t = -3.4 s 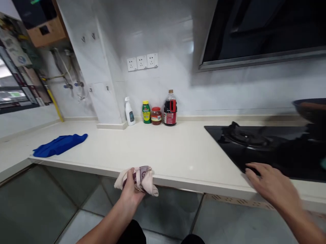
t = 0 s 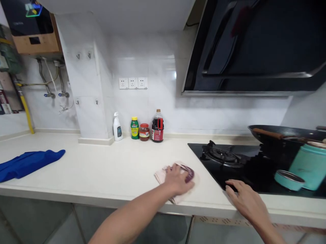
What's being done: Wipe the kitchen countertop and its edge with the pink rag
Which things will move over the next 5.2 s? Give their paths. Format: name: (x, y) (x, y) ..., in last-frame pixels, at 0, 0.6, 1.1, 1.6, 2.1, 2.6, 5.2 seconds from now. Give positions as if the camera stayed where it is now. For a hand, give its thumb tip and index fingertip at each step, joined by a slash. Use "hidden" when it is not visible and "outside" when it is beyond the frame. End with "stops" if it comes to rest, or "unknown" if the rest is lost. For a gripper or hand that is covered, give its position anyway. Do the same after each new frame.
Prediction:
pink rag with purple print: (177, 181) (159, 193) (141, 196) (150, 173) (185, 163) (222, 201) (98, 232)
left hand: (196, 184)/(188, 175) (170, 213)/(168, 188) (144, 175)/(148, 171) (108, 175)/(110, 173) (108, 173)/(108, 173) (110, 174)/(110, 174) (91, 193)/(98, 191)
right hand: (228, 187)/(226, 184) (231, 188)/(227, 184) (151, 197)/(148, 180) (145, 177)/(145, 170) (178, 165)/(181, 161) (215, 203)/(216, 196) (109, 206)/(107, 210)

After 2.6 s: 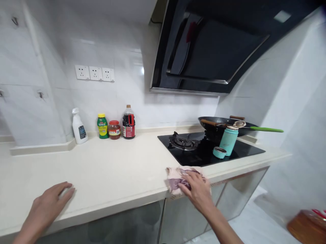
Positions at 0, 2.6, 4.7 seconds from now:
pink rag with purple print: (185, 181) outside (82, 195)
left hand: (72, 189)/(71, 188) (42, 225)/(54, 217) outside
right hand: (181, 184)/(181, 178) (74, 229)/(71, 235) (85, 188)/(87, 184)

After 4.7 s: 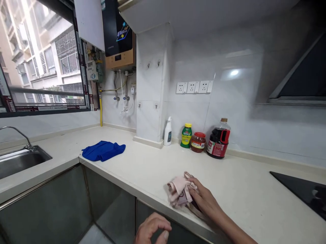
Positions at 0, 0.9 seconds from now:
pink rag with purple print: (182, 190) (159, 177)
left hand: (165, 232)/(170, 233) (163, 176)/(162, 171)
right hand: (188, 186)/(184, 182) (225, 226)/(215, 209)

